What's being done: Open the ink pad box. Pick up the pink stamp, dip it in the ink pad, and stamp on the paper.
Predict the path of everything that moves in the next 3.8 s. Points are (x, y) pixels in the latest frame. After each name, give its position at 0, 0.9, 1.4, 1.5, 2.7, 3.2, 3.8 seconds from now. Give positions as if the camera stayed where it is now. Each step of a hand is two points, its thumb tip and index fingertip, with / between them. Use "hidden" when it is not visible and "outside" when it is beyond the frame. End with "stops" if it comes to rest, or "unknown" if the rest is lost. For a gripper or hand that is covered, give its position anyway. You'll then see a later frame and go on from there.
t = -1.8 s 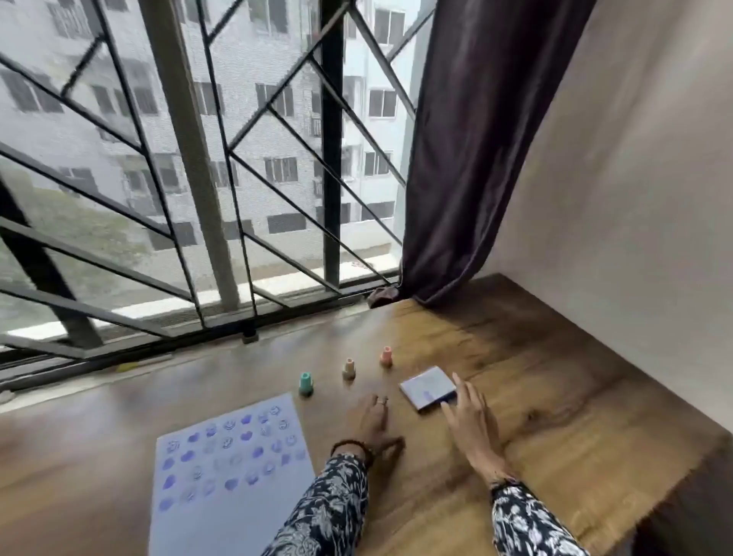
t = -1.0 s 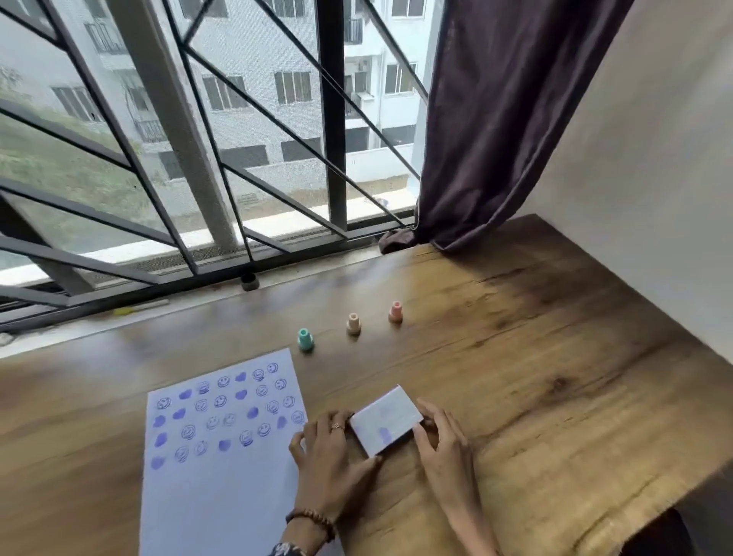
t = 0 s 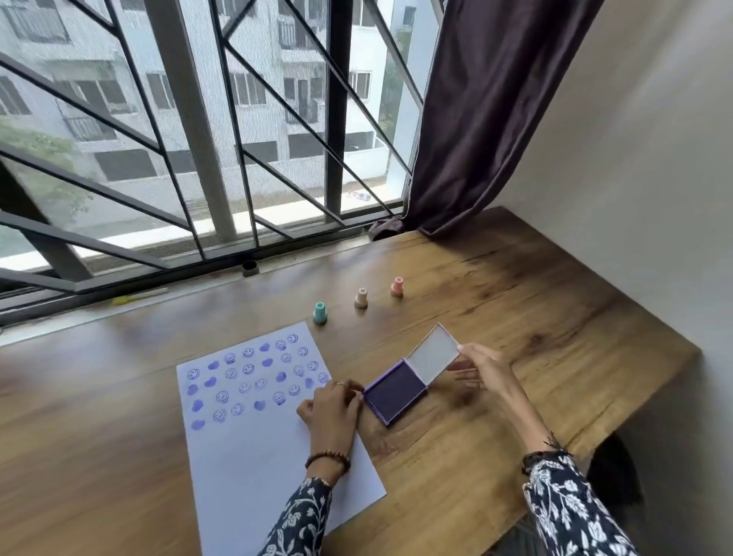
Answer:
pink stamp: (397, 287) (398, 287) (413, 340) (412, 348) (390, 403) (370, 403) (179, 425)
pink stamp cap: hidden hidden (404, 341) (402, 349) (361, 396) (284, 404) (172, 480)
left hand: (356, 389)/(366, 387) (390, 315)/(394, 310) (402, 345)/(404, 337) (399, 351)/(400, 343) (363, 398)/(359, 383) (284, 409)/(289, 396) (160, 483)/(164, 463)
right hand: (458, 348)/(449, 356) (399, 286)/(393, 279) (413, 343)/(410, 332) (411, 350)/(409, 342) (391, 394)/(393, 397) (373, 404)/(381, 404) (196, 416)/(196, 420)

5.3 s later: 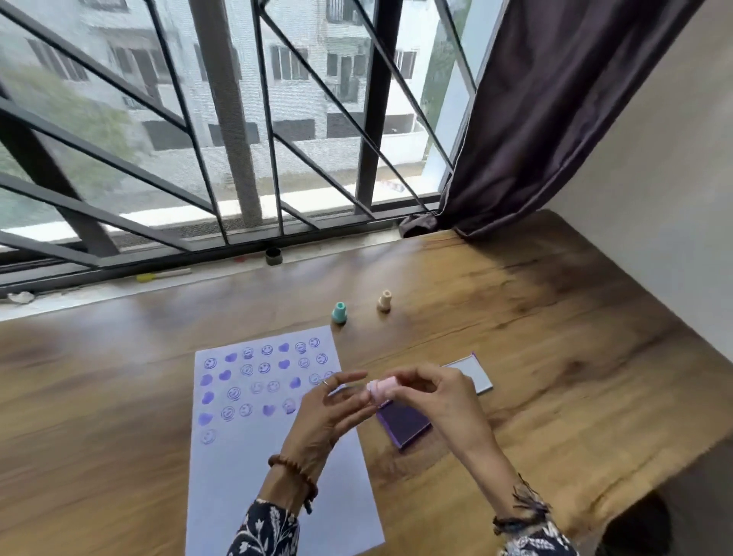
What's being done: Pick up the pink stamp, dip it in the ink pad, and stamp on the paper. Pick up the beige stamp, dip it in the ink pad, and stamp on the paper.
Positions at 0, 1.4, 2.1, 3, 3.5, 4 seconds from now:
pink stamp: (385, 389) (423, 292) stops
beige stamp: (385, 300) (404, 340) (401, 391) (409, 411) (324, 437) (237, 484)
beige stamp cap: hidden hidden (367, 395) (357, 411) (283, 461) (195, 521)
left hand: (371, 400)/(370, 380) (406, 348)/(407, 336) (375, 413)/(369, 392) (364, 417)/(360, 411) (203, 529)/(208, 505) (209, 528)/(201, 501)
right hand: (384, 394)/(382, 383) (407, 339)/(406, 321) (417, 391)/(398, 397) (397, 412)/(405, 404) (322, 431)/(320, 440) (224, 489)/(229, 487)

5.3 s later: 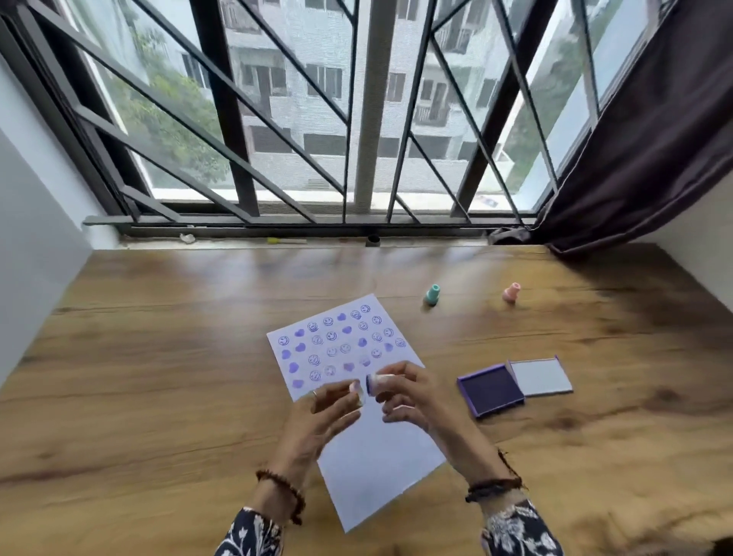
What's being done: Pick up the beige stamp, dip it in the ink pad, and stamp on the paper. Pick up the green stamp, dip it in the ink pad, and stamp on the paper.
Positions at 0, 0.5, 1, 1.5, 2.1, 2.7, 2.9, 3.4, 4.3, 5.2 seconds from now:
beige stamp: (377, 384) (446, 367) (476, 333) (477, 295) stops
green stamp: (432, 295) (432, 295) (432, 295) (432, 295) (435, 293) (498, 341) (517, 356) (528, 373) (492, 380) (339, 387)
beige stamp cap: (356, 392) (436, 369) hidden hidden hidden hidden hidden hidden hidden hidden
green stamp cap: hidden hidden hidden hidden hidden (487, 343) (506, 358) (484, 369) (396, 371) (286, 381)
left hand: (356, 395)/(360, 387) (440, 374)/(436, 367) (477, 346)/(474, 337) (482, 292)/(475, 295) (426, 296)/(426, 292) (485, 346)/(487, 333) (506, 362)/(510, 347) (488, 376)/(488, 362) (397, 373)/(401, 364) (280, 376)/(285, 368)
right hand: (372, 383)/(374, 381) (443, 366)/(443, 370) (489, 345)/(487, 335) (484, 291)/(481, 290) (445, 298)/(440, 292) (496, 350)/(493, 341) (516, 354)/(513, 357) (523, 365)/(528, 374) (483, 373)/(491, 376) (337, 385)/(342, 378)

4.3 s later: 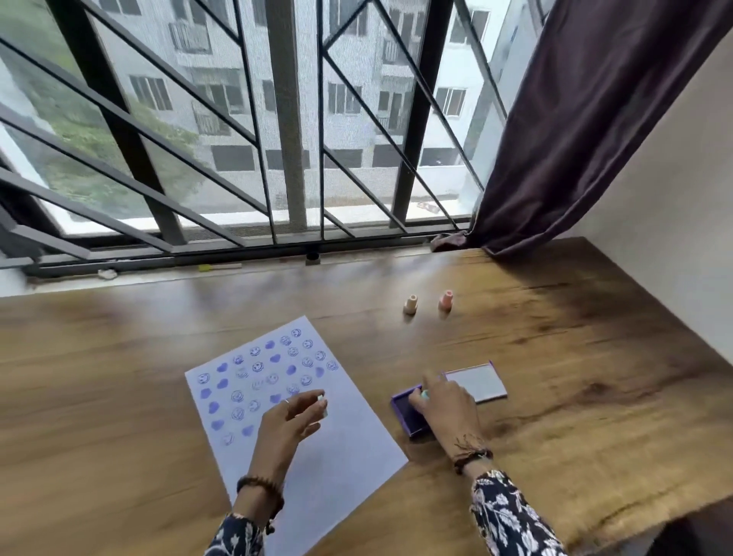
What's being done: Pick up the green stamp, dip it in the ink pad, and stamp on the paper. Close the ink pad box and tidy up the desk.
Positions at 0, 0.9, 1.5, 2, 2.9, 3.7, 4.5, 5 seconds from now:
purple ink pad box with white lid: (416, 410) (416, 410) (416, 410) (416, 410) (416, 410) (416, 410) (416, 410) (430, 404)
green stamp: (425, 395) (263, 425) (261, 416) (273, 417) (324, 389) (378, 335) (369, 310) (369, 310)
green stamp cap: (321, 399) (205, 423) (202, 424) (217, 422) (311, 391) hidden hidden hidden
left hand: (322, 401)/(326, 391) (197, 420)/(206, 409) (199, 418)/(202, 411) (212, 419)/(219, 406) (312, 399)/(314, 385) (383, 339)/(378, 333) (387, 369)/(379, 353) (420, 430)/(392, 388)
right hand: (417, 388)/(425, 391) (258, 422)/(265, 413) (270, 409)/(271, 409) (274, 418)/(272, 408) (323, 396)/(327, 378) (390, 338)/(381, 329) (421, 342)/(415, 334) (496, 398)/(505, 387)

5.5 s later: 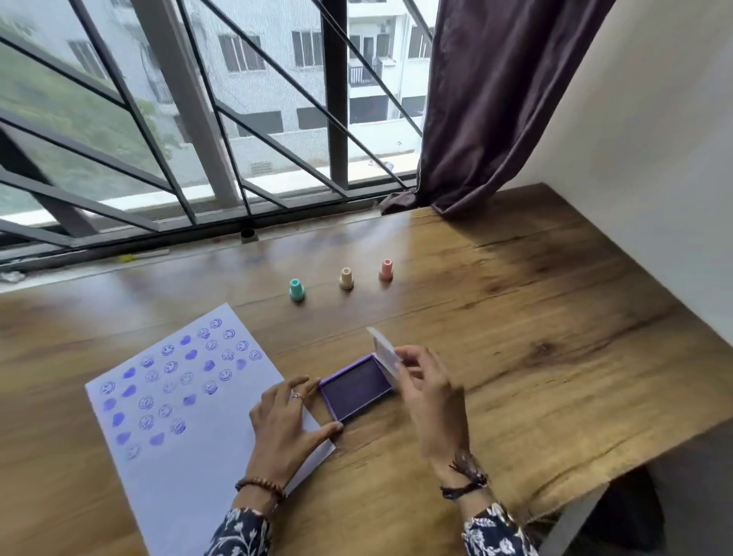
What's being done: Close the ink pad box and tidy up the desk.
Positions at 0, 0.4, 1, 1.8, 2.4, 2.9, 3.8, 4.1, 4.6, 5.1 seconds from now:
purple ink pad box with white lid: (360, 385) (359, 391) (355, 397) (351, 392) (355, 389) (415, 331) (428, 300) stops
white paper with purple prints: (200, 426) (200, 426) (200, 426) (200, 426) (200, 426) (200, 426) (200, 426) (202, 430) (221, 416) (207, 418)
left hand: (341, 419)/(318, 375) (322, 405)/(319, 378) (309, 401)/(318, 382) (308, 402)/(318, 385) (313, 400)/(316, 386) (400, 355)/(393, 348) (253, 424)/(257, 406) (180, 498)/(157, 459) (190, 493)/(178, 423) (182, 496)/(171, 424)
right hand: (397, 364)/(395, 354) (349, 428)/(345, 414) (339, 423)/(377, 384) (328, 409)/(366, 372) (369, 386)/(382, 368) (446, 335)/(444, 330) (300, 389)/(290, 385) (259, 423)/(253, 409) (267, 448)/(267, 421) (260, 437)/(260, 413)

